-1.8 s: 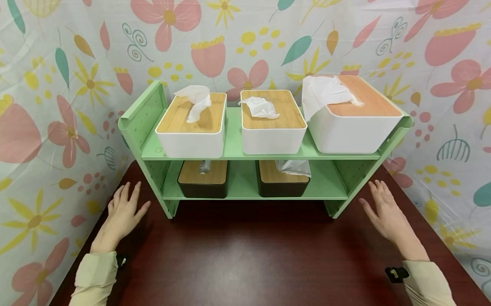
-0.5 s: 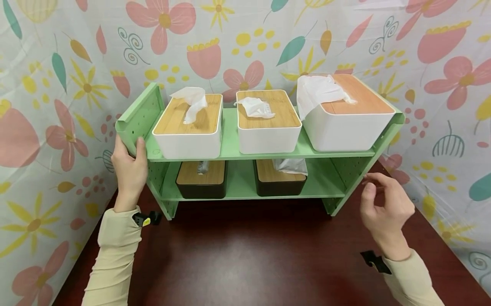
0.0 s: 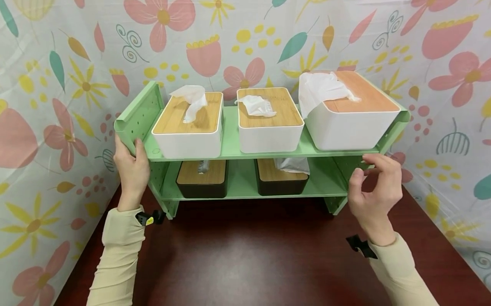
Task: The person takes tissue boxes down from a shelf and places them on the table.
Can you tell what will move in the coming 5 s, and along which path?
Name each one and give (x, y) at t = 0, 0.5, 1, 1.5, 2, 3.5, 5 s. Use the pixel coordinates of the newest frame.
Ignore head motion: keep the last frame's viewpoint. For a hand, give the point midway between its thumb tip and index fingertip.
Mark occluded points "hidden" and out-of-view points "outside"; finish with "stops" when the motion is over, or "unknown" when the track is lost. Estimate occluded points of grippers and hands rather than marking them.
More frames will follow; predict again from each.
right hand: (373, 160) (373, 143) (360, 122) (352, 116) (350, 115) (349, 116) (354, 123)

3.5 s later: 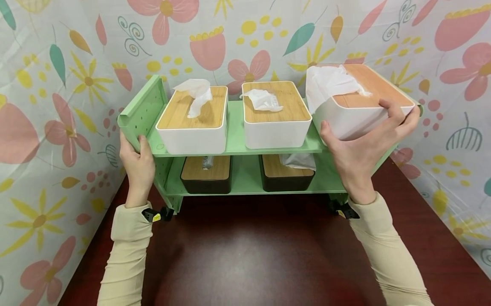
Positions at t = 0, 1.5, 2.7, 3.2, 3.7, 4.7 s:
white tissue box with orange wooden lid: (359, 103) (364, 108) (367, 113) (368, 114) (369, 116) (372, 119)
right hand: (359, 111) (365, 118) (369, 123) (370, 126) (370, 128) (374, 132)

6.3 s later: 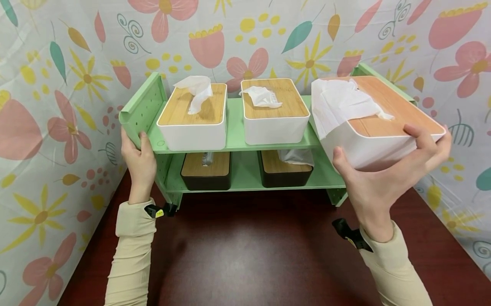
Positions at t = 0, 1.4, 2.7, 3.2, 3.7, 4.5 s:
white tissue box with orange wooden lid: (374, 123) (378, 128) (382, 134) (384, 136) (387, 139) (390, 142)
right hand: (379, 137) (383, 142) (389, 153) (390, 156) (393, 160) (398, 165)

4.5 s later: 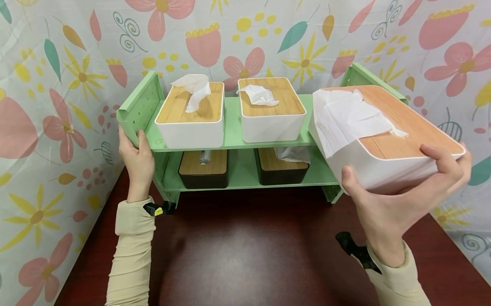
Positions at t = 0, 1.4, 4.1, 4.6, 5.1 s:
white tissue box with orange wooden lid: (383, 139) (389, 146) (401, 174) (400, 183) (399, 191)
right hand: (390, 161) (396, 168) (416, 207) (414, 214) unknown

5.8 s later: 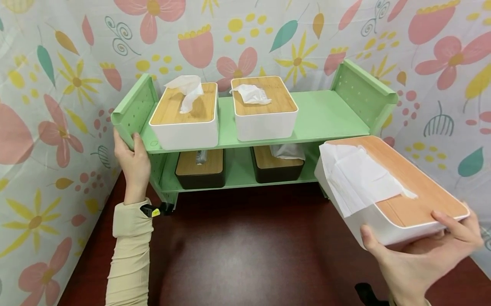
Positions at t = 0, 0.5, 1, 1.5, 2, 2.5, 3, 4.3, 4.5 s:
white tissue box with orange wooden lid: (387, 193) (393, 198) (397, 203) (405, 205) (410, 205) (421, 204) (425, 202) (414, 187) (414, 186)
right hand: (404, 223) (407, 227) (412, 233) (420, 236) (422, 234) (433, 233) (436, 230) (425, 208) (426, 206)

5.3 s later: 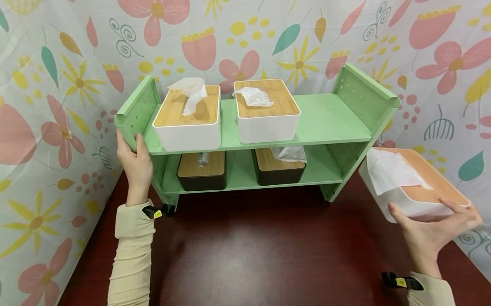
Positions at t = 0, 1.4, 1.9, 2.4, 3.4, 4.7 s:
white tissue box with orange wooden lid: (413, 185) (406, 181) (402, 181) (400, 180) (398, 179) (394, 171)
right hand: (421, 201) (416, 189) (415, 188) (413, 185) (412, 182) (404, 178)

